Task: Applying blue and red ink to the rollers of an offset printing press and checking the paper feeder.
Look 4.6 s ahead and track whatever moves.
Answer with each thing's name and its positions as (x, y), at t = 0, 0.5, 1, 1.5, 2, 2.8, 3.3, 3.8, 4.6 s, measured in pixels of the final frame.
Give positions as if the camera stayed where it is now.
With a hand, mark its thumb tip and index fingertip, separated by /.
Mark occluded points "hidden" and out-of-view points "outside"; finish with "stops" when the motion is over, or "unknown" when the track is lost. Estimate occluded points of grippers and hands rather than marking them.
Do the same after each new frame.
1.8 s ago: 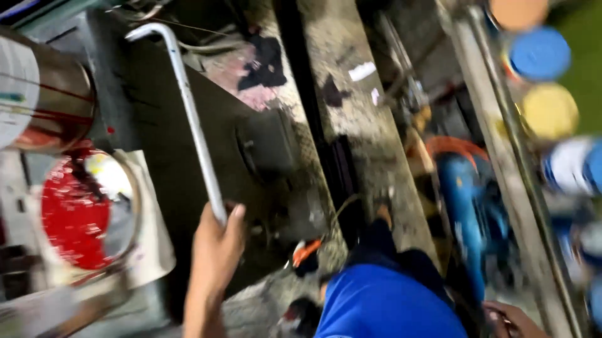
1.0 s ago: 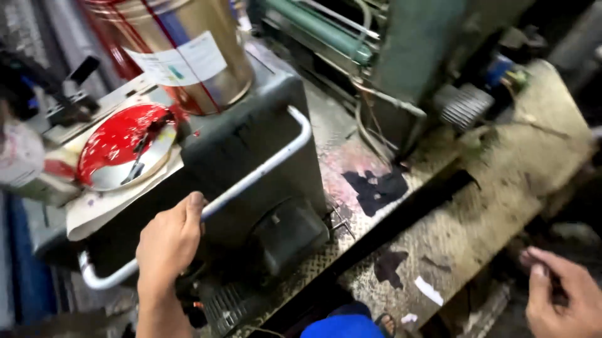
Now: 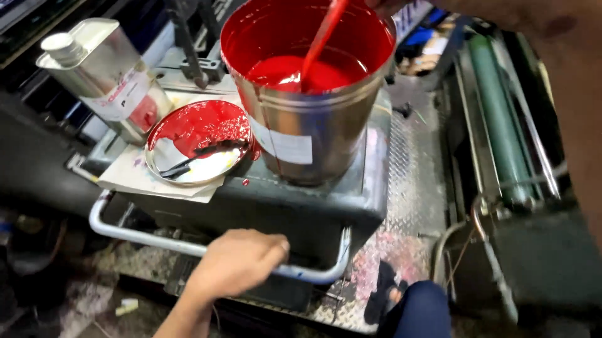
long red ink spatula: hidden outside (263, 43) outside outside outside outside (426, 32) outside
left hand: (277, 246)/(269, 254) (277, 249)/(260, 263) (353, 181)/(274, 175) (377, 149)/(267, 172) (381, 139)/(279, 170) (384, 136)/(281, 171) (382, 137)/(280, 169) (381, 136)/(275, 173) (383, 134)/(276, 176)

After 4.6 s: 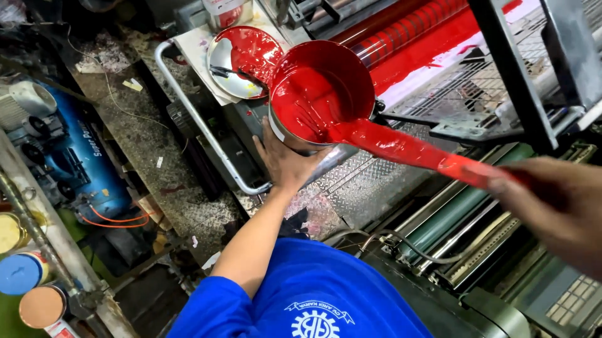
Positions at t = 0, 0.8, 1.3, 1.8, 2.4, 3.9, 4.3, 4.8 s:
long red ink spatula: (428, 157) (350, 113) (385, 167) (425, 163) (365, 140) (359, 124) (375, 159) (417, 133)
right hand: (496, 190)/(495, 179) (388, 175)/(382, 149) (446, 237)/(425, 197) (518, 224)/(497, 193) (407, 197)/(410, 175) (394, 184)/(401, 159) (441, 230)/(433, 192) (493, 206)/(488, 171)

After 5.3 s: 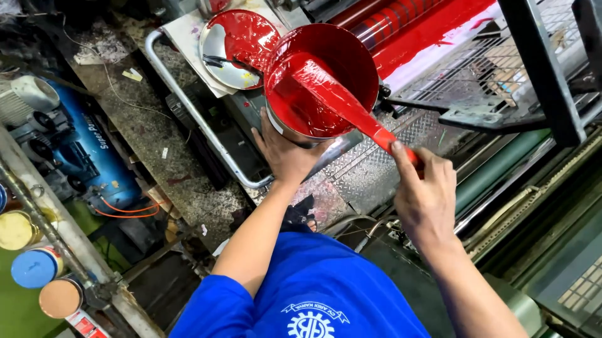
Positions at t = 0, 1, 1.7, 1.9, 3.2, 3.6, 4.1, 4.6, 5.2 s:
long red ink spatula: (356, 113) (447, 176) (340, 118) (349, 143) (461, 161) (409, 112) (312, 95) (317, 104) (317, 104)
left hand: (332, 139)/(267, 112) (332, 140)/(265, 113) (332, 141)/(266, 110) (331, 141)/(268, 111) (333, 141)/(269, 113) (331, 140)/(266, 112) (297, 176)/(241, 145) (311, 209)/(309, 204) (391, 202)/(384, 194)
right hand: (411, 172)/(396, 143) (530, 239)/(503, 199) (373, 172)/(379, 149) (390, 200)/(398, 174) (510, 226)/(509, 201) (430, 200)/(442, 172) (329, 166)/(340, 149) (419, 215)/(428, 192) (501, 234)/(514, 224)

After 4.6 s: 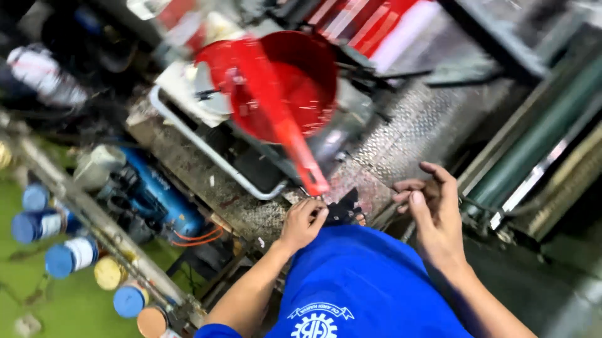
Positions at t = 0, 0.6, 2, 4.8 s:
left hand: (323, 209)/(321, 205) (408, 183)/(401, 176) outside outside
right hand: (416, 195)/(424, 167) (546, 191)/(564, 176) outside outside

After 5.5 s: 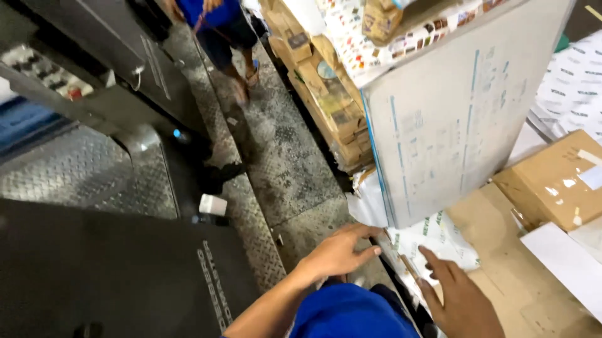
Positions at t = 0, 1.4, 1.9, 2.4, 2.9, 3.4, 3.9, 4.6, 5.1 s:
left hand: (378, 252)/(378, 232) (391, 27)/(355, 13) (387, 34)/(363, 22) (284, 83)/(275, 78) (180, 89)/(177, 94) (219, 122)/(218, 128) unknown

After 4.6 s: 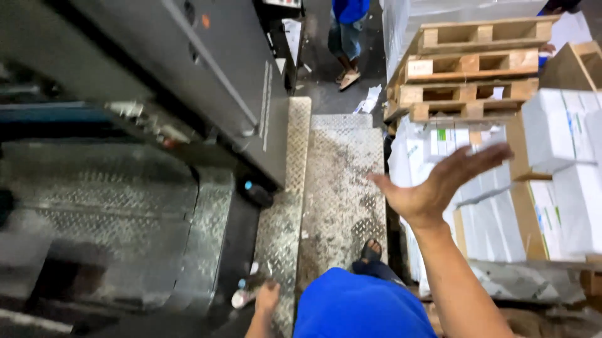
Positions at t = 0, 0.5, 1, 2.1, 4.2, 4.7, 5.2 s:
left hand: (281, 281)/(278, 280) (306, 212)/(301, 214) (314, 128)/(310, 130) (329, 66)/(325, 72) unknown
right hand: (373, 170)/(460, 139) (385, 133)/(387, 115) (425, 157)/(434, 160) outside outside outside outside

